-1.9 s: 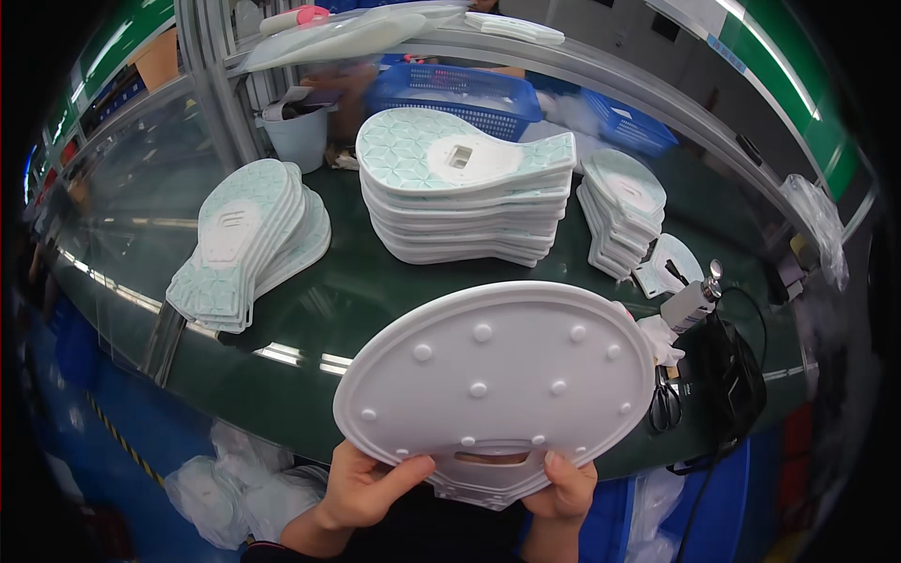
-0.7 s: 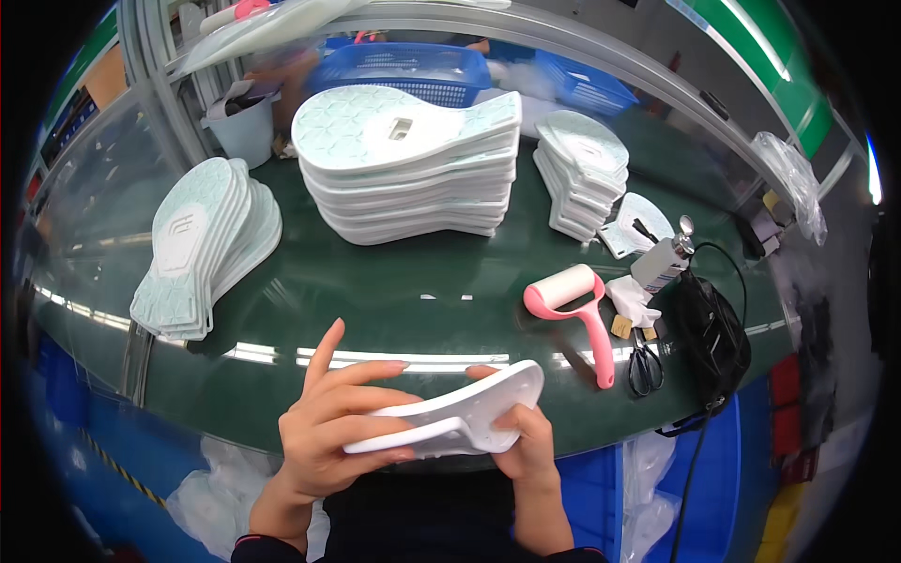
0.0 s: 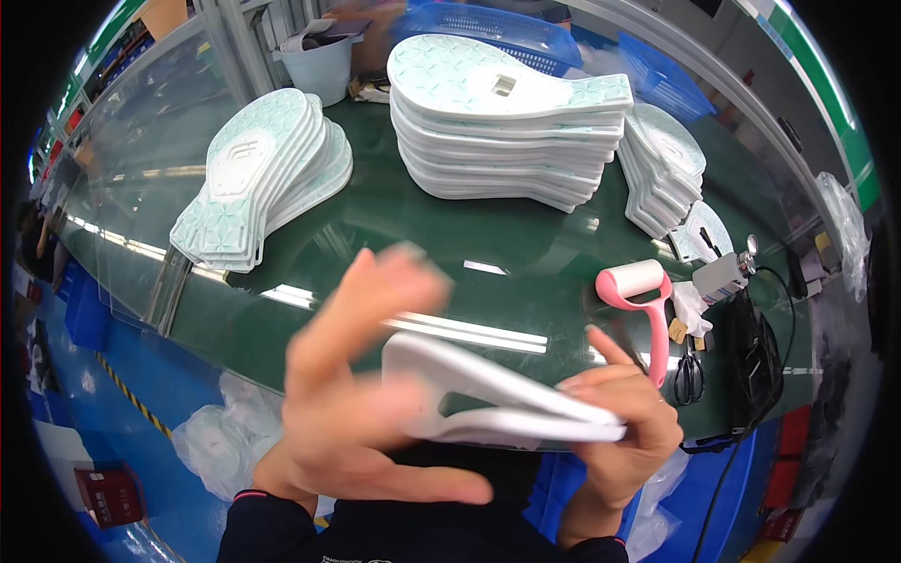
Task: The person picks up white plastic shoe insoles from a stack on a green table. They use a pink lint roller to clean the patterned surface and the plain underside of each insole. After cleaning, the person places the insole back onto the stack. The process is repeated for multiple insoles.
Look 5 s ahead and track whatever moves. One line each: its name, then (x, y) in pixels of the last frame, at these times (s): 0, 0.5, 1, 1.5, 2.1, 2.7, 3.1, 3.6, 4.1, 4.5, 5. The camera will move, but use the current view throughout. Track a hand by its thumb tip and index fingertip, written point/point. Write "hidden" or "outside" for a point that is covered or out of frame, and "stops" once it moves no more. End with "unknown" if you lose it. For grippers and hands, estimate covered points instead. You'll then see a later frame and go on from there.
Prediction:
white insole with mint pattern: (486, 397) (532, 414) (523, 412) (519, 405) (582, 397) (531, 398) (581, 378) (595, 379) (574, 377) (539, 386) (565, 391)
left hand: (480, 480)/(448, 364) (476, 450)/(475, 386) (481, 457)/(479, 435) (494, 418)/(524, 351) (465, 429)/(447, 397) (467, 388)/(473, 369) (475, 431)/(463, 411) (492, 447)/(480, 429) (474, 409)/(478, 382) (470, 378)/(469, 357) (484, 431)/(486, 415)
right hand: (554, 426)/(584, 398) (581, 412)/(600, 384) (555, 407)/(569, 382) (529, 431)/(532, 389) (589, 440)/(634, 375) (547, 460)/(620, 377) (610, 440)/(647, 364) (642, 457)/(656, 358) (575, 418)/(632, 350) (549, 444)/(619, 394) (642, 407)/(630, 348)

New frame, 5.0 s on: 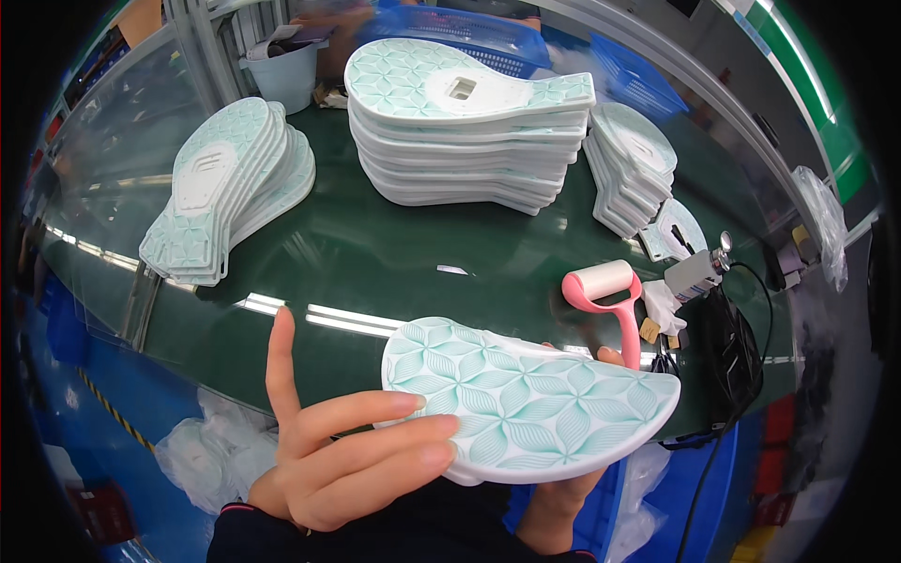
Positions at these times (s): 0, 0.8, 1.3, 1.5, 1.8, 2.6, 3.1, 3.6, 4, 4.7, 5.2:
white insole with mint pattern: (524, 403) (519, 385) (500, 395) (508, 377) (517, 387) (475, 432) (482, 428) (460, 408) (483, 402) (541, 394) (475, 225)
left hand: (443, 445)/(433, 434) (437, 385)/(446, 361) (437, 389)/(436, 365) (430, 382)/(433, 361) (439, 419)/(421, 392) (436, 468)/(441, 445) (446, 473)/(450, 458) (449, 451)/(460, 443) (447, 433)/(444, 412) (430, 375)/(444, 389) (293, 237)/(305, 204)
right hand: (609, 415)/(595, 354) (572, 453)/(583, 390) (529, 487)/(548, 405) (575, 489)/(555, 379) (631, 371)/(566, 346) (503, 450)/(537, 428) (506, 454)/(523, 426) (514, 433)/(512, 376) (497, 438)/(502, 404) (626, 417)/(670, 350) (668, 192)/(674, 138)

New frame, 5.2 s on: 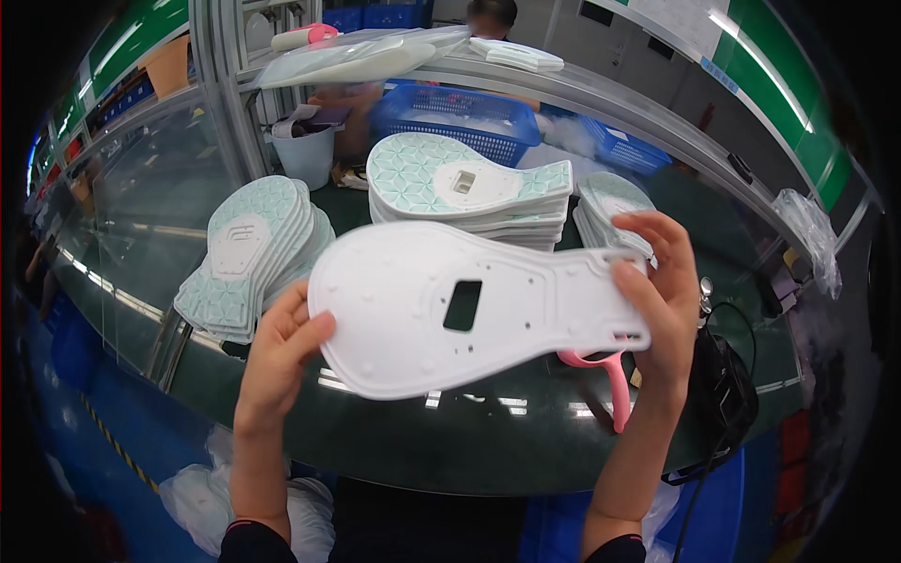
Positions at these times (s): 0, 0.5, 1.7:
white insole with mint pattern: (472, 305) (448, 174) (452, 171)
white insole with mint pattern: (239, 246) (239, 246) (229, 208)
left hand: (329, 311)/(335, 283) (386, 168)/(347, 154) (211, 212)/(209, 189)
right hand: (621, 262)/(627, 214) (546, 195)/(569, 159) (481, 430)/(477, 392)

